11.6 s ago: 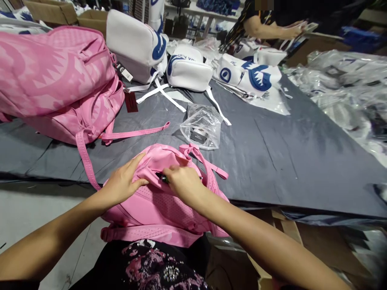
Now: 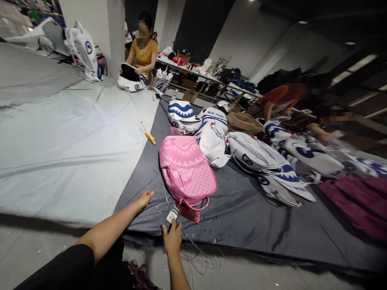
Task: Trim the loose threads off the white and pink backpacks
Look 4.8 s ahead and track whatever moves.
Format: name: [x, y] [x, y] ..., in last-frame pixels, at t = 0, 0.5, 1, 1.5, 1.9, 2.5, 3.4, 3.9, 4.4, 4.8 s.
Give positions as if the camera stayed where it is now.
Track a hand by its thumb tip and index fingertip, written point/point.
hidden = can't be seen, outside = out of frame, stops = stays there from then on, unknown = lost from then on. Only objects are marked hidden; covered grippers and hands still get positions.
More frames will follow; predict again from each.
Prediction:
yellow air blow gun with hose: [149, 137] [149, 137] [201, 199] outside outside outside outside outside outside outside
white backpack with blue shark mouth: [289, 179] [289, 179] [289, 179] [289, 179] [289, 179] [289, 179] [288, 185] [355, 212] [334, 241] [339, 243]
right hand: [169, 231]/[176, 224] [149, 255]/[150, 252] outside outside outside outside outside outside outside outside

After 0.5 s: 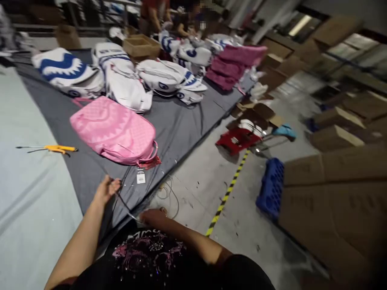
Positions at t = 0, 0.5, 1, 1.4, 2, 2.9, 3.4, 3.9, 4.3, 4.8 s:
yellow air blow gun with hose: [59, 149] [148, 152] [259, 168] [257, 149] [259, 143] [252, 100] [244, 89] [242, 86] [241, 85] [234, 89]
white backpack with blue shark mouth: [190, 87] [190, 87] [190, 87] [190, 87] [190, 87] [191, 88] [221, 81] [218, 106] stops
left hand: [109, 174]/[116, 177] [173, 165]/[166, 169] [269, 187]/[258, 179] [248, 143]/[239, 143] [264, 121]/[255, 122] [213, 95]/[208, 93] [246, 59]/[242, 66] [232, 103]/[225, 105] [232, 101]/[225, 104] [224, 106]/[225, 106]
right hand: [146, 219]/[146, 217] [227, 223]/[220, 216] [269, 169]/[258, 167] [272, 150]/[266, 152] [267, 140]/[260, 143] [253, 103]/[250, 111] [248, 86]/[243, 94] [246, 82]/[242, 89] [247, 81]/[245, 87] [244, 83]/[243, 87]

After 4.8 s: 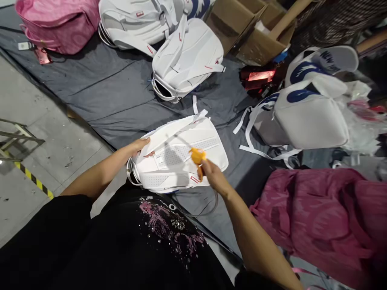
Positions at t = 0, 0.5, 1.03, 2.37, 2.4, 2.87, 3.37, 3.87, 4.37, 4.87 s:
yellow air blow gun with hose: [198, 159] [214, 164] [218, 215] [182, 214] [187, 221] [191, 218] [195, 214] [198, 211] [205, 239] [190, 241]
white backpack with blue shark mouth: [178, 155] [176, 151] [179, 153] [195, 163] [198, 168] [200, 181] [204, 183] [203, 172] [211, 172] [213, 173]
left hand: [151, 138]/[154, 146] [156, 145]/[157, 141] [167, 178]/[171, 171] [165, 158]/[163, 167] [166, 159]/[163, 168] [167, 164]/[171, 170] [174, 168]/[174, 175] [175, 163]/[181, 173] [182, 163]/[190, 176] [192, 177]/[189, 175]
right hand: [201, 161]/[199, 171] [203, 172]/[204, 181] [229, 216]/[228, 229] [182, 226]/[180, 223] [184, 228]/[180, 224] unknown

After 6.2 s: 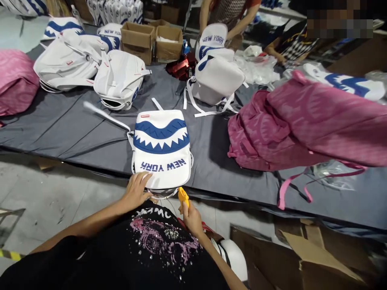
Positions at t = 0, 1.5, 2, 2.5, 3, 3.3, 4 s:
yellow air blow gun with hose: [183, 197] [198, 171] [198, 168] [197, 165] [202, 171] [207, 176] [187, 152]
white backpack with blue shark mouth: [161, 149] [163, 151] [165, 149] [181, 141] [179, 140] [177, 139] [181, 137]
left hand: [151, 195]/[156, 177] [178, 157]/[176, 157] [178, 153]/[178, 154] [188, 152]/[188, 152] [179, 122]/[176, 124] [181, 127]/[179, 128] [181, 129]/[182, 135]
right hand: [185, 201]/[182, 206] [197, 175]/[199, 179] unknown

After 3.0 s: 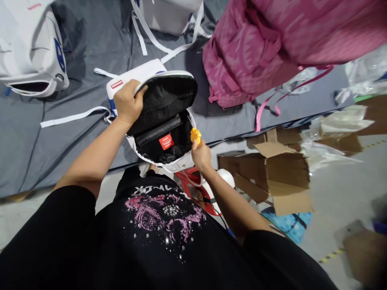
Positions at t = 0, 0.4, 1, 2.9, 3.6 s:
yellow air blow gun with hose: [191, 133] [196, 137] [170, 124] [155, 138] [164, 143]
left hand: [144, 89]/[141, 91] [149, 94]/[147, 95] [151, 98]/[155, 105] [165, 106]/[167, 115] [163, 99]/[163, 111]

